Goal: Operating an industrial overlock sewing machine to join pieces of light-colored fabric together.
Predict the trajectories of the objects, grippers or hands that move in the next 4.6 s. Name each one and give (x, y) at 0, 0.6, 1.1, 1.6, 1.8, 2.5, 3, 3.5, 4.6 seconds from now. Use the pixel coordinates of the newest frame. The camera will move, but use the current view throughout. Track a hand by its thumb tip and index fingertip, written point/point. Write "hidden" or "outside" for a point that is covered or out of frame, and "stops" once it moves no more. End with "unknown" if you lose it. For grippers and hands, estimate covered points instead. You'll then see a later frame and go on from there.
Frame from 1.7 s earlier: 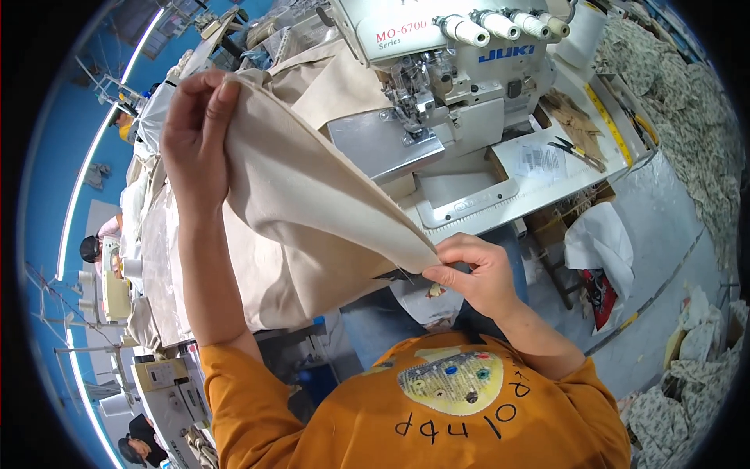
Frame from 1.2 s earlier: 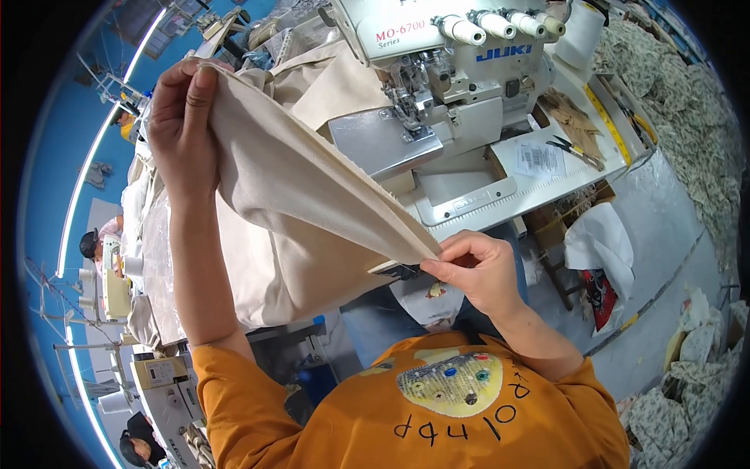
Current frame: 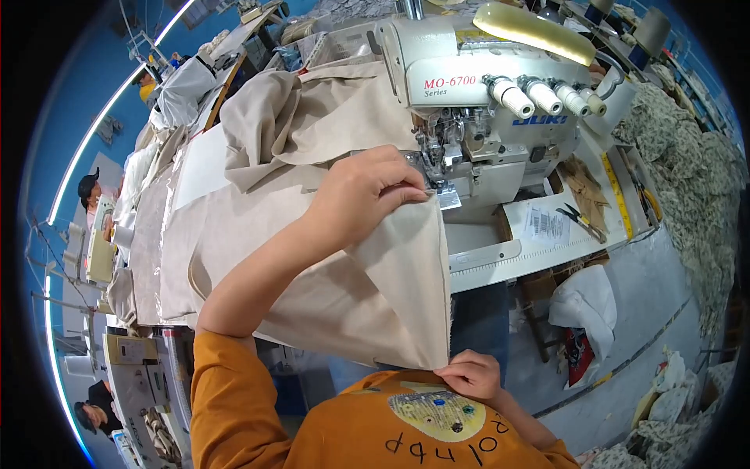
beige fabric garment piece: (340, 276) (358, 280) (363, 273) (363, 274) (363, 273) (345, 241) (359, 272) (351, 282) (366, 275)
left hand: (417, 197)/(415, 188) (419, 216)/(418, 199) (428, 199)/(422, 188) (427, 199)/(418, 188) (428, 197)/(419, 186) (382, 301)/(389, 296) (430, 373)/(451, 362) (459, 403)/(470, 392) (365, 235)/(377, 208)
right hand: (438, 374)/(441, 372) (443, 368)/(444, 363) (448, 363)/(450, 360) (449, 365)/(450, 361) (450, 365)/(451, 361) (456, 356)/(458, 352) (458, 370)/(476, 341) (458, 373)/(450, 367) (451, 385)/(442, 377)

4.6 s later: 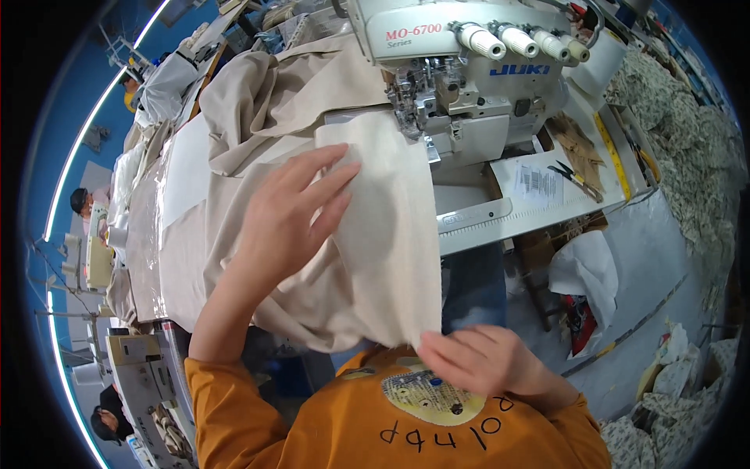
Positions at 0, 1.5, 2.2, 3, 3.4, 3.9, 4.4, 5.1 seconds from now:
beige fabric garment piece: (346, 240) (337, 172) (318, 140) (298, 146) (302, 159) (292, 168) (264, 176) (393, 194)
flat beige fabric panels: (184, 264) (184, 264) (184, 264) (184, 264) (184, 264) (184, 264) (184, 264) (248, 249)
left hand: (342, 198)/(352, 170) (350, 65)/(343, 60) (391, 219)/(405, 204) (369, 138)/(383, 118) (281, 95)/(274, 74) (254, 101)/(248, 108) (179, 86)/(206, 88) (225, 211)/(205, 192)
right hand: (445, 355)/(435, 347) (448, 235)/(437, 224) (444, 213)/(433, 200) (410, 234)/(422, 211) (363, 268)/(382, 226) (359, 247)/(373, 226) (365, 239)/(382, 206) (524, 184)/(499, 166)

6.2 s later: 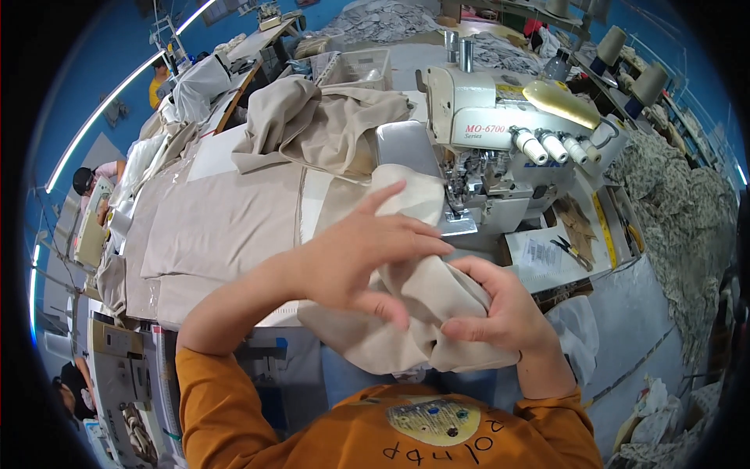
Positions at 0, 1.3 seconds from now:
beige fabric garment piece: (398, 287) (389, 255)
left hand: (398, 341)/(449, 244) (321, 218)/(318, 212)
right hand: (443, 330)/(436, 277) (497, 278)/(490, 265)

